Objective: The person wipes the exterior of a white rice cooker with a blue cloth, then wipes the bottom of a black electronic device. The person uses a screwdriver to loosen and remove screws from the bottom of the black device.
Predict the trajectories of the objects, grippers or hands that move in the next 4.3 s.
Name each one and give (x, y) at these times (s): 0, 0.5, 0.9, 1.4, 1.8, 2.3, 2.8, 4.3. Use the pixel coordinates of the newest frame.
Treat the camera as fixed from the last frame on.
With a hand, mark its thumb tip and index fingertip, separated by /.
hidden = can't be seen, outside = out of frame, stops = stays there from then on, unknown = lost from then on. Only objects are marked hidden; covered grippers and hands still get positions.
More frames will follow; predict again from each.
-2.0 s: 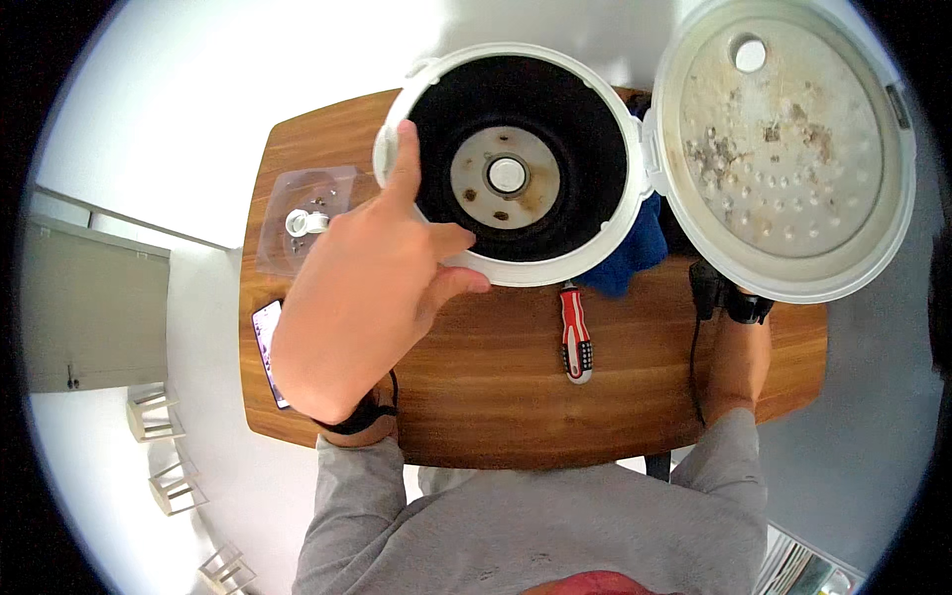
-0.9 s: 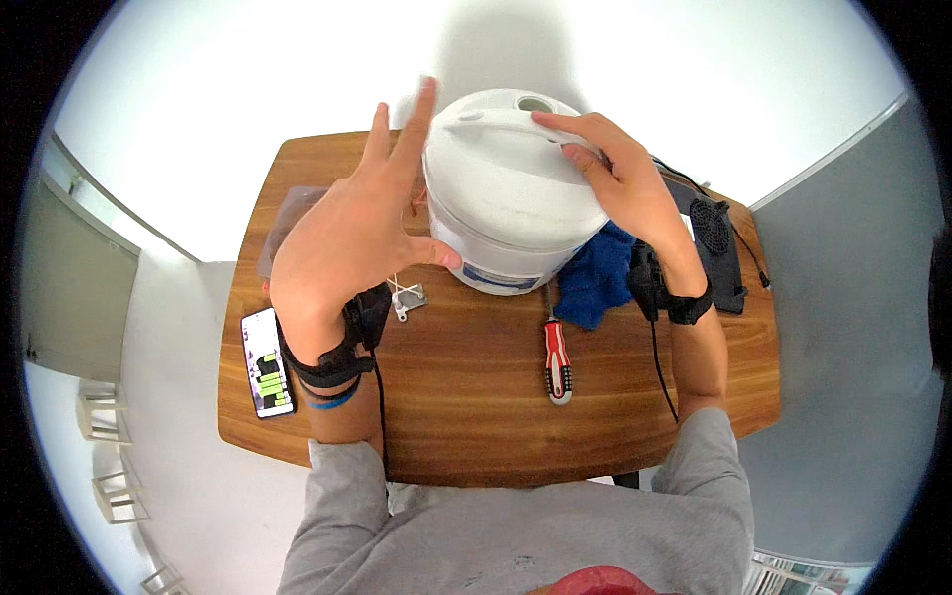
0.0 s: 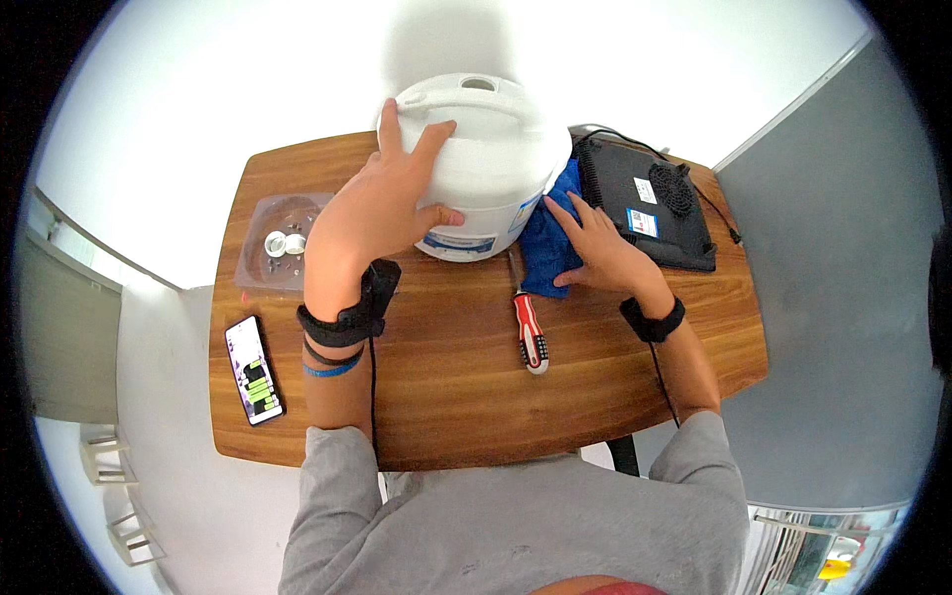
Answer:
white rice cooker: (473, 168) (438, 138) (433, 125) (427, 134) stops
blue cloth: (547, 238) (531, 207) (503, 236) (592, 208) (576, 236) (596, 222) (562, 248) (634, 275)
black induction cooktop: (647, 205) (647, 205) (647, 205) (647, 205) (643, 215) (628, 232) (588, 251) (569, 265)
left hand: (448, 214)/(448, 126) (385, 158)/(382, 89) (449, 181)/(459, 110) (549, 330)/(565, 264) (533, 339)/(520, 275) (511, 357)/(525, 277) (507, 346)/(503, 302) (477, 213)/(499, 192)
right hand: (558, 284)/(547, 199) (545, 260)/(521, 212) (535, 277)/(504, 225) (637, 219)/(648, 190) (623, 277)/(624, 230) (668, 234)/(679, 220) (631, 314)/(647, 260) (652, 319)/(682, 269)

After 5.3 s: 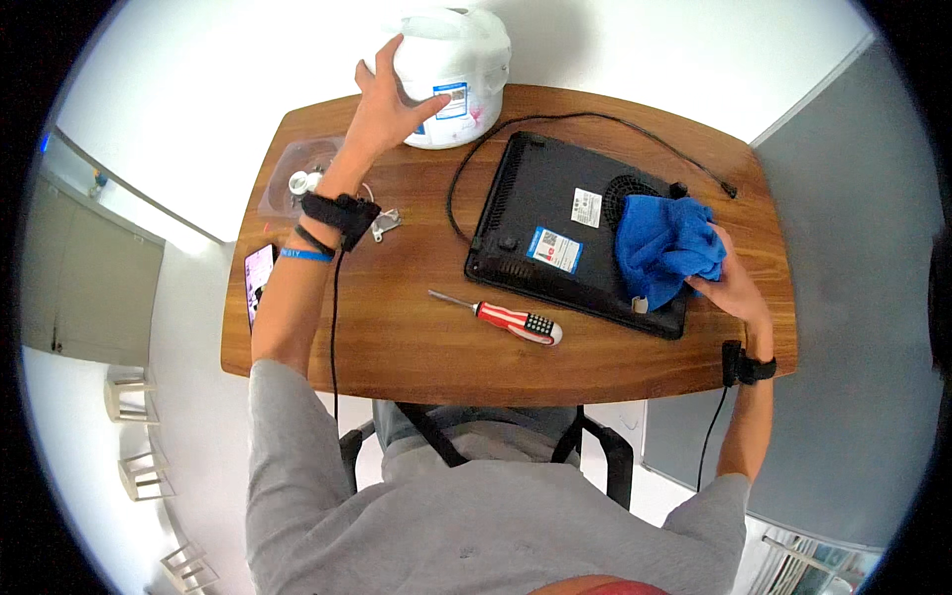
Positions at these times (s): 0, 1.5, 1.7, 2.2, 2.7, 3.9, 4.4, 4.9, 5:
white rice cooker: (451, 80) (493, 72) (561, 55) (789, 197) (780, 219) (778, 196) stops
blue cloth: (666, 245) (657, 267) (657, 267) (657, 267) (657, 267) (673, 253) (690, 256) (611, 258) (586, 268)
flag-patterned screwdriver: (506, 318) (506, 318) (506, 318) (506, 318) (506, 318) (425, 266) (397, 249) stops
left hand: (448, 105)/(404, 35) (457, 71)/(414, 60) (537, 82)/(484, 26) (749, 216)/(748, 135) (732, 248)/(741, 176) (395, 268)/(411, 248) (496, 263)/(513, 197) (506, 293)/(519, 235) (493, 299)/(508, 247)
right hand: (688, 279)/(697, 223) (521, 92)/(560, 25) (588, 105)/(651, 37) (778, 240)/(842, 218) (783, 251)/(832, 243) (692, 255)/(688, 226) (709, 264)/(719, 222) (643, 292)/(611, 215) (593, 298)/(553, 226)

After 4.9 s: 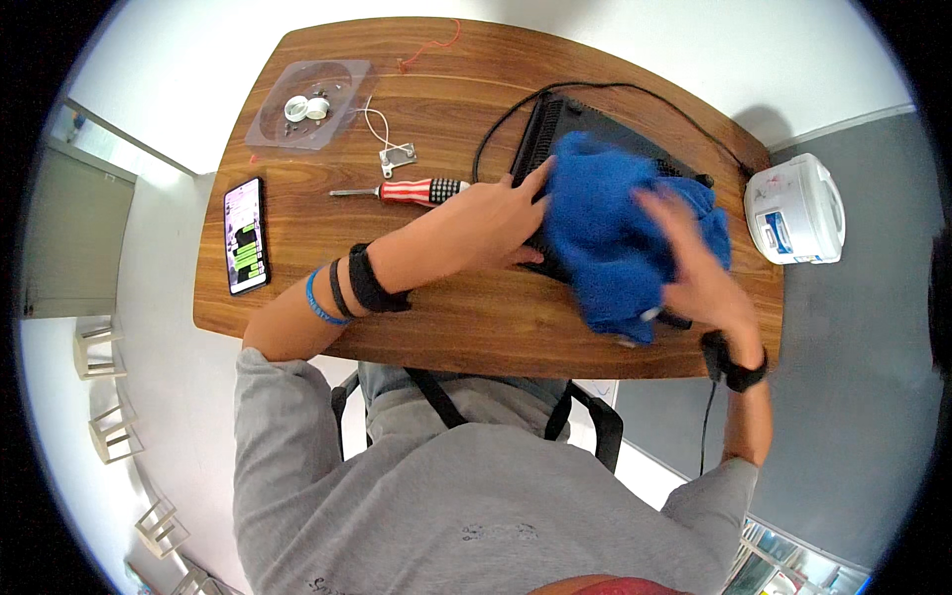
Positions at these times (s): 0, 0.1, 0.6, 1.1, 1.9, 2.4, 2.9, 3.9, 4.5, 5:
blue cloth: (622, 231) (594, 236) (625, 193) (623, 180) (583, 159) (584, 115) (550, 139) (567, 131) (652, 188) (604, 166)
black induction cooktop: (607, 201) (601, 199) (590, 213) (588, 213) (601, 222) (603, 213) (604, 221) (597, 211) (587, 232) (581, 230)
flag-patterned screwdriver: (414, 192) (414, 192) (409, 211) (416, 118) (408, 136) stops
left hand: (524, 255)/(545, 195) (508, 260)/(530, 206) (430, 219)/(491, 173) (475, 159)/(486, 121) (505, 258)/(505, 240) (487, 280)/(498, 276) (486, 275)/(496, 274) (498, 223)/(557, 163) (498, 274)/(531, 214) (522, 253)/(560, 178)
right hand: (662, 275)/(649, 194) (610, 272)/(583, 193) (639, 162)/(622, 112) (629, 147)/(611, 99) (554, 132)/(524, 128) (580, 98)/(554, 88) (542, 183)/(513, 182) (573, 114)/(541, 87) (665, 165)/(635, 132) (625, 143)/(585, 111)

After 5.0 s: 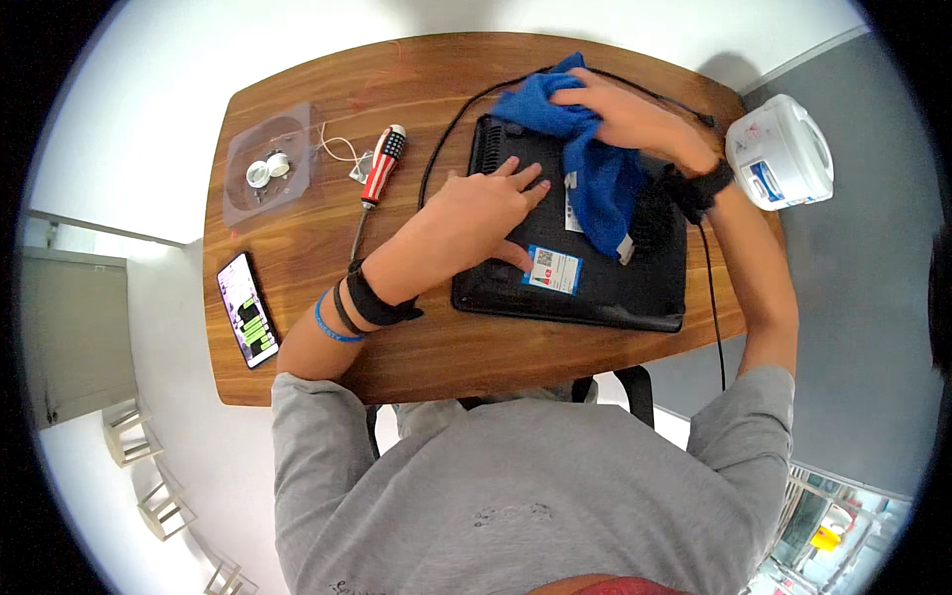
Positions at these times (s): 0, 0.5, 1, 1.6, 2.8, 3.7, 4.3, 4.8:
blue cloth: (583, 149) (680, 225) (657, 174) (675, 277) (614, 200) (486, 173) (627, 170) (634, 182)
black induction cooktop: (573, 223) (562, 230) (550, 201) (543, 202) (546, 198) (551, 192) (553, 185) (540, 191)
left hand: (519, 265)/(541, 182) (503, 273)/(525, 187) (506, 248)/(499, 162) (493, 239)/(505, 163) (506, 268)/(506, 174) (490, 288)/(492, 286) (494, 286)/(499, 280) (467, 300)/(477, 279)
right hand: (599, 127)/(552, 103) (697, 265)/(696, 211) (662, 168)/(663, 129) (690, 302)/(683, 270) (629, 162)/(602, 118) (517, 171)/(454, 131) (660, 178)/(623, 129) (668, 183)/(636, 139)

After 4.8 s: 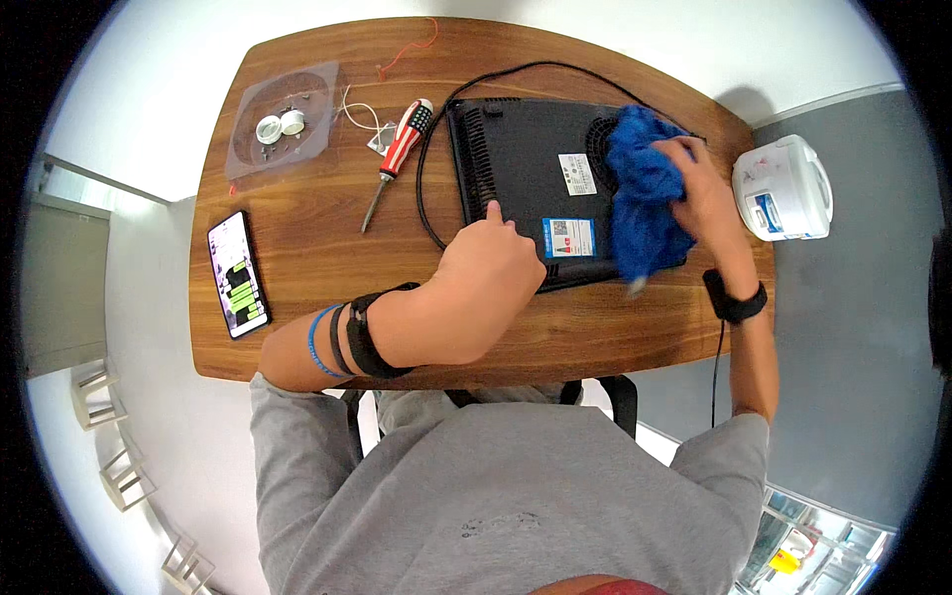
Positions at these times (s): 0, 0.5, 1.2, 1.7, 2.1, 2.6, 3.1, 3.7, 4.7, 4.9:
blue cloth: (647, 193) (573, 255) (555, 180) (623, 192) (602, 175) (677, 187) (512, 97) (637, 160) (708, 199) (701, 185)
black induction cooktop: (553, 190) (557, 187) (549, 190) (543, 186) (550, 183) (566, 171) (561, 171) (565, 172) (549, 177) (549, 177)
left hand: (476, 291)/(487, 270) (484, 317)/(487, 297) (469, 340)/(491, 315) (466, 341)/(494, 316) (516, 293)/(514, 296) (517, 292)/(522, 288) (511, 289)/(518, 283) (504, 290)/(512, 285) (398, 136)/(393, 112) (399, 129)/(394, 102)
right hand: (678, 199)/(656, 153) (615, 260)/(561, 229) (603, 172)/(547, 143) (660, 208)/(617, 158) (637, 182)/(601, 134) (694, 176)/(674, 135) (554, 114)/(498, 99) (691, 211)/(668, 199) (661, 194)/(656, 151) (594, 187)/(576, 150)

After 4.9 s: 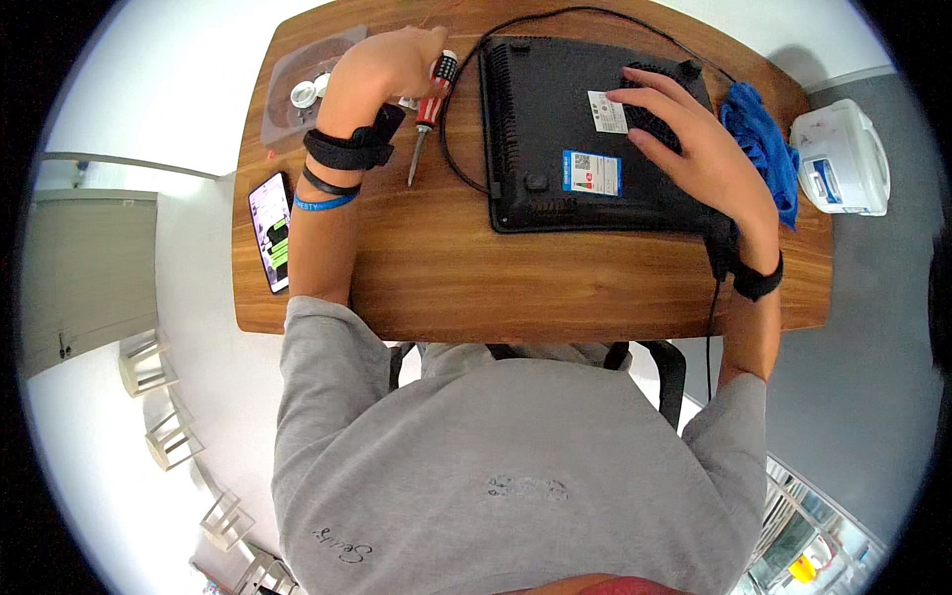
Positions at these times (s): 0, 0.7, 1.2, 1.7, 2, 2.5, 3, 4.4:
flag-patterned screwdriver: (430, 104) (543, 152) (576, 175) (544, 222) (557, 224) (542, 212) (538, 209) (533, 209)
left hand: (435, 84)/(427, 58) (535, 159)/(573, 111) (457, 232)/(537, 162) (456, 210)/(538, 174) (464, 222)/(533, 176) (472, 217)/(526, 179) (475, 217)/(517, 181) (481, 209)/(529, 176)
right hand: (637, 134)/(615, 95) (557, 143)/(549, 93) (618, 204)/(593, 186) (592, 280)/(575, 249) (606, 278)/(585, 242) (561, 245)/(540, 214) (553, 246)/(539, 208) (570, 269)/(531, 214)

